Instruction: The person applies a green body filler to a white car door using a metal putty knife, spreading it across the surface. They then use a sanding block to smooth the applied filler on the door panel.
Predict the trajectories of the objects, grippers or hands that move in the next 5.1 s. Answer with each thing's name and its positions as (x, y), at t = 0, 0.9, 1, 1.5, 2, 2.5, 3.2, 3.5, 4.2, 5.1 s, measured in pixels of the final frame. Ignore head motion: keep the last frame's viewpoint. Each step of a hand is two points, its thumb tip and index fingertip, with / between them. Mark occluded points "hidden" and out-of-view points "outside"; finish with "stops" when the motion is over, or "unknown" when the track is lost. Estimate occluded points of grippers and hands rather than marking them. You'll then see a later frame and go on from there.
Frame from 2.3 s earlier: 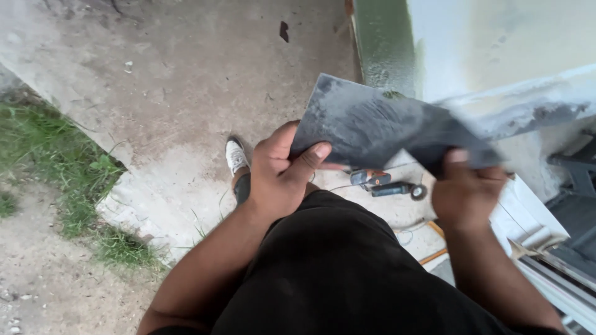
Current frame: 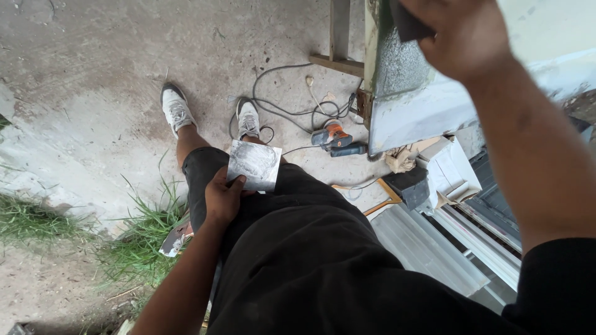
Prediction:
larger metal filler spreader: (253, 165) (253, 161) (253, 160) (243, 156) (215, 163) (217, 159) (31, 78) outside hidden hidden
smaller metal filler spreader: (410, 19) (396, 125) (397, 130) (447, 119) (398, 134) (400, 121) (521, 162) (506, 161) (459, 161) (387, 68)
left hand: (243, 178)/(241, 169) (241, 171)/(236, 161) (240, 170)/(235, 160) (234, 170)/(226, 160) (201, 180)/(196, 172) (204, 178)/(196, 167) (12, 172)/outside outside unknown
right hand: (429, 34)/outside (401, 143)/(390, 131) (407, 147)/(396, 135) (455, 126)/(470, 119) (399, 139)/(412, 147) (406, 129)/(416, 131) (527, 180)/(528, 181) unknown

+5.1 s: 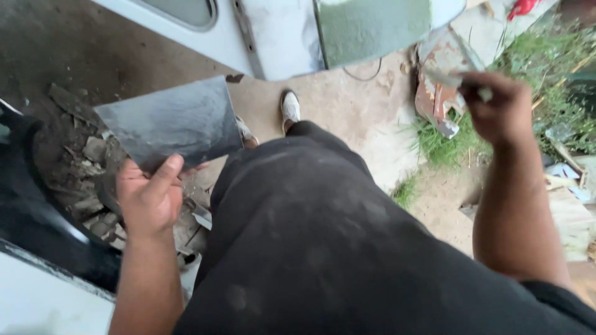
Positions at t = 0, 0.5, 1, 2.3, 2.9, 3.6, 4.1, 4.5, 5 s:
larger metal filler spreader: (172, 123) (188, 111) (194, 120) (285, 231) (291, 274) (288, 267) (282, 285) (294, 265) (430, 242)
smaller metal filler spreader: (454, 81) (406, 120) (398, 125) (438, 40) (344, 108) (425, 43) (321, 86) (416, 118) (588, 216)
left hand: (177, 158)/(162, 135) (193, 134)/(179, 134) (190, 147)/(179, 143) (305, 252)/(269, 243) (313, 292)/(275, 290) (305, 288)/(274, 283) (301, 303)/(269, 301) (311, 284)/(279, 276) (419, 271)/(411, 253)
right hand: (462, 86)/(461, 75) (404, 117)/(420, 111) (397, 124)/(409, 119) (426, 43)/(435, 39) (349, 109)/(347, 103) (429, 43)/(436, 38) (327, 91)/(325, 82) (417, 120)/(415, 116) outside

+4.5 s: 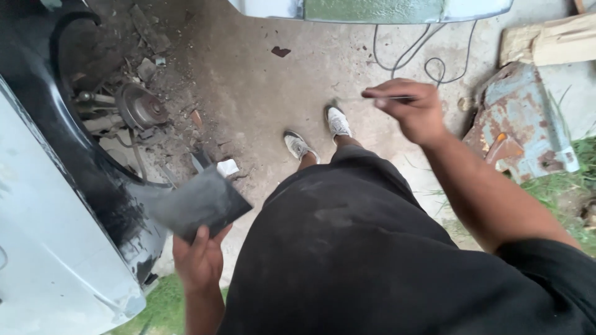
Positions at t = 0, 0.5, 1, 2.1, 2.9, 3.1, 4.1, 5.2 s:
larger metal filler spreader: (200, 205) (265, 193) (167, 314) (173, 215) (246, 235) (265, 263) (593, 329) outside
smaller metal filler spreader: (372, 100) (396, 194) (313, 245) (344, 308) (416, 330) outside outside outside
left hand: (203, 228)/(183, 207) (240, 220)/(243, 199) (135, 333)/(151, 313) (123, 233)/(133, 231) (218, 249)/(224, 235) (232, 273)/(240, 257) (541, 329)/(540, 285) outside
right hand: (374, 102)/(371, 96) (429, 209)/(423, 185) (338, 252)/(321, 255) outside (404, 324)/(415, 329) outside outside outside

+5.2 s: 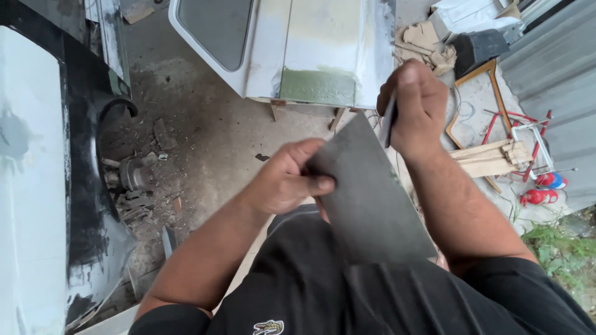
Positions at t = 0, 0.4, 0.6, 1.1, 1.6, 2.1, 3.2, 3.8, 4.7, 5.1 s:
larger metal filler spreader: (368, 191) (297, 150) (309, 147) (305, 143) (310, 141) (304, 131) (315, 144) (270, 116) (287, 149) (281, 153)
smaller metal filler spreader: (388, 116) (378, 97) (384, 102) (388, 105) (392, 124) (392, 143) (398, 155) (396, 130) (359, 121) (347, 122)
left hand: (331, 186)/(344, 164) (270, 161)/(269, 146) (280, 163)/(271, 163) (273, 158)/(269, 151) (281, 153)/(277, 143) (271, 146)/(267, 126) (281, 159)/(264, 129) (247, 148)/(241, 135) (284, 180)/(281, 155) (284, 186)/(279, 160)
right hand: (406, 68)/(388, 99) (421, 80)/(425, 89) (430, 110)/(435, 109) (408, 127)/(420, 104) (404, 143)/(409, 139) (373, 148)/(375, 138) (397, 166)/(406, 142) (403, 138)/(413, 133) (374, 119)/(381, 113) (361, 114)/(368, 106)

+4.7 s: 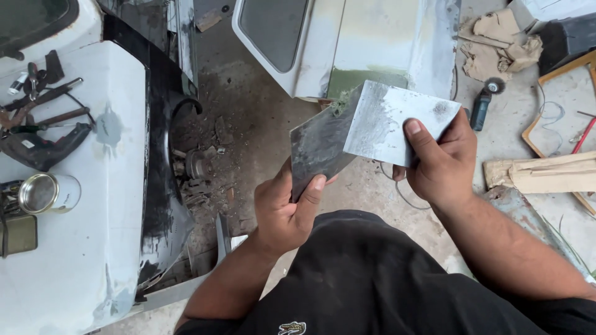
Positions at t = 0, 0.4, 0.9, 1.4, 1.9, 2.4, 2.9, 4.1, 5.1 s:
larger metal filler spreader: (321, 149) (316, 152) (323, 166) (273, 200) (280, 206) (305, 199) (419, 78) (459, 41) (412, 64)
smaller metal filler spreader: (399, 124) (384, 124) (394, 134) (591, 162) (537, 192) (547, 155) (436, 34) (442, 10) (457, 7)
left hand: (316, 178)/(316, 154) (316, 184)/(314, 159) (324, 182)/(317, 158) (256, 186)/(258, 184) (275, 201)/(272, 192) (300, 168)/(297, 174) (426, 50)/(424, 55) (436, 40)/(445, 23) (394, 47)/(395, 62)
right hand: (413, 122)/(423, 116) (399, 117)/(407, 109) (407, 136)/(424, 112) outside (549, 197)/(554, 170) (558, 159)/(554, 174) (440, 45)/(441, 42) (490, 10)/(463, 11) (473, 3)/(463, 8)

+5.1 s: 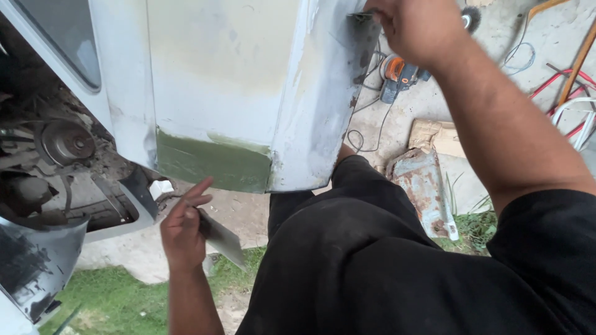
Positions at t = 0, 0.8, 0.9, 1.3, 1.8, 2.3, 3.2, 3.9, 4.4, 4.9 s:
larger metal filler spreader: (220, 237) (202, 248) (204, 248) (203, 256) (200, 258) (198, 267) (149, 252) outside outside outside
smaller metal filler spreader: (363, 16) (378, 23) (374, 28) (379, 34) (353, 71) (354, 93) (366, 153) outside outside outside
left hand: (192, 209)/(211, 201) (171, 224)/(191, 219) (173, 224)/(193, 219) (171, 231)/(190, 229) (165, 237)/(186, 234) (164, 247)/(184, 245) (125, 268)/(122, 242) outside outside outside
right hand: (390, 17)/(374, 21) (392, 42)/(366, 25) (378, 53)/(357, 33) (394, 53)/(366, 36) (383, 72)/(357, 60) (365, 117)/(341, 97) (377, 158)/(386, 142) outside outside outside

